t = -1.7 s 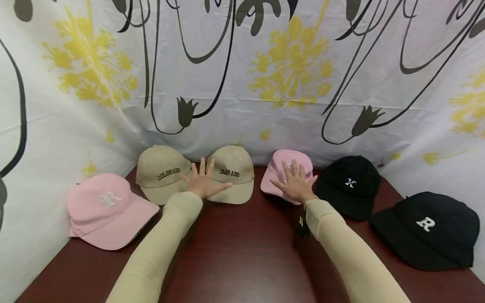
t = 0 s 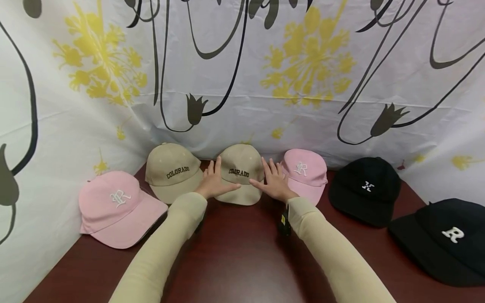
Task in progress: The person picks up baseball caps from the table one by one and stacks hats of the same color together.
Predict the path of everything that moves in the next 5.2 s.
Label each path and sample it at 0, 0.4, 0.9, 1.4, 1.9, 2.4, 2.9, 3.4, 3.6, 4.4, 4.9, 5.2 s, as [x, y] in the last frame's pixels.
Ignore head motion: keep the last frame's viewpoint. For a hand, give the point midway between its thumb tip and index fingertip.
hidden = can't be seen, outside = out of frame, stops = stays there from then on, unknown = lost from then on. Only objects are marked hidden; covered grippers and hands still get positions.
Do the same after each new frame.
beige Colorado cap: [241, 172] [241, 172] [241, 172] [239, 171] [239, 171] [239, 169] [239, 169] [240, 170] [242, 170] [257, 179] [267, 201] [270, 227]
left hand: [233, 170] [233, 171] [233, 172] [233, 174] [236, 175] [235, 171] [230, 169] [233, 170] [235, 171] [246, 178] [252, 199] [253, 221]

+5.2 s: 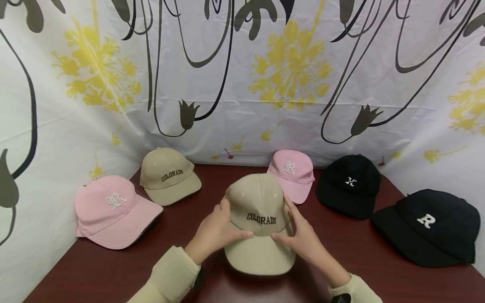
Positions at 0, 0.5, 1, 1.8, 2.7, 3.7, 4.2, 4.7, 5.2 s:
beige Colorado cap: [259, 219] [262, 240] [261, 243] [254, 246] stops
left hand: [244, 215] [247, 238] [246, 243] [235, 231] [212, 196] [191, 186] [182, 184] [177, 182] [173, 182]
right hand: [282, 214] [284, 233] [282, 238] [297, 218] [248, 182] [223, 177] unknown

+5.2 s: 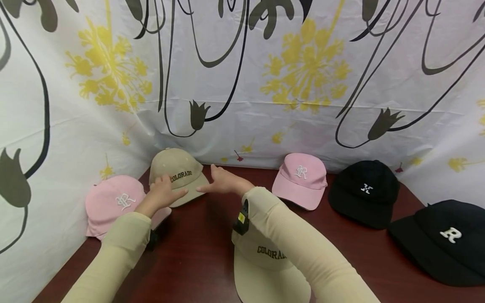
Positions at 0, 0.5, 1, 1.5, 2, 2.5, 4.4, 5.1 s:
left hand: [182, 184] [180, 183] [180, 184] [178, 184] [177, 183] [175, 184] [181, 187] [172, 183]
right hand: [209, 175] [206, 175] [205, 176] [204, 178] [200, 180] [199, 180] [202, 182] [203, 185]

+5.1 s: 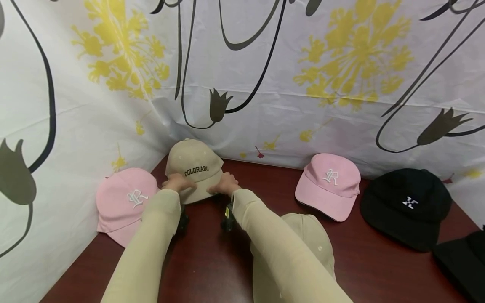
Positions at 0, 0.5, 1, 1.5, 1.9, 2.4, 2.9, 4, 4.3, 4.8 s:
beige Colorado cap: [194, 169] [199, 169] [200, 167] [202, 169] [202, 170] [200, 170] [201, 169] [204, 169] stops
right hand: [220, 184] [222, 187] [225, 181] [226, 178] [225, 174] [224, 171] [226, 170] [229, 172] [231, 173] [228, 182]

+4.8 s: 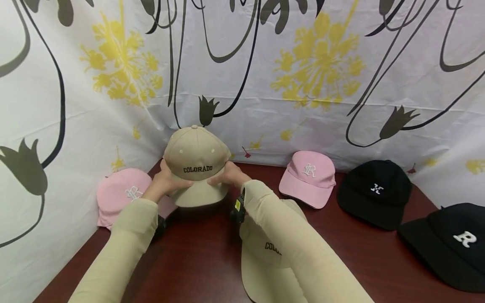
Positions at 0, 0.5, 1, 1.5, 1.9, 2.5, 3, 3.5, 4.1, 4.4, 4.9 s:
beige Colorado cap: [197, 166] [198, 165] [199, 167] [199, 168] [202, 169] [209, 166] [217, 168] [227, 170] [242, 174] [248, 175] [259, 178]
left hand: [181, 169] [181, 170] [181, 172] [181, 174] [183, 174] [189, 170] [197, 172] [207, 173] [221, 176] [229, 177] [240, 179]
right hand: [217, 176] [218, 175] [221, 177] [223, 177] [227, 177] [233, 175] [242, 178] [252, 179] [265, 185] [273, 186] [285, 188]

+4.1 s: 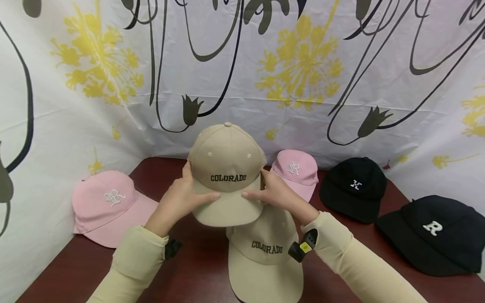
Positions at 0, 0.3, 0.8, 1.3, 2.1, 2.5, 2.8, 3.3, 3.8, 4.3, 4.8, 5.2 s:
beige Colorado cap: [227, 173] [234, 175] [244, 177] [257, 181] [269, 198] [271, 206] [271, 212] [274, 223] [274, 232] [272, 239] [271, 243] [269, 244]
left hand: [206, 177] [214, 177] [226, 179] [237, 181] [246, 196] [249, 203] [250, 209] [253, 219] [252, 229] [250, 234] [250, 238] [249, 240]
right hand: [251, 185] [258, 185] [270, 186] [281, 191] [293, 210] [296, 218] [297, 223] [300, 236] [299, 245] [295, 252] [295, 257] [295, 259]

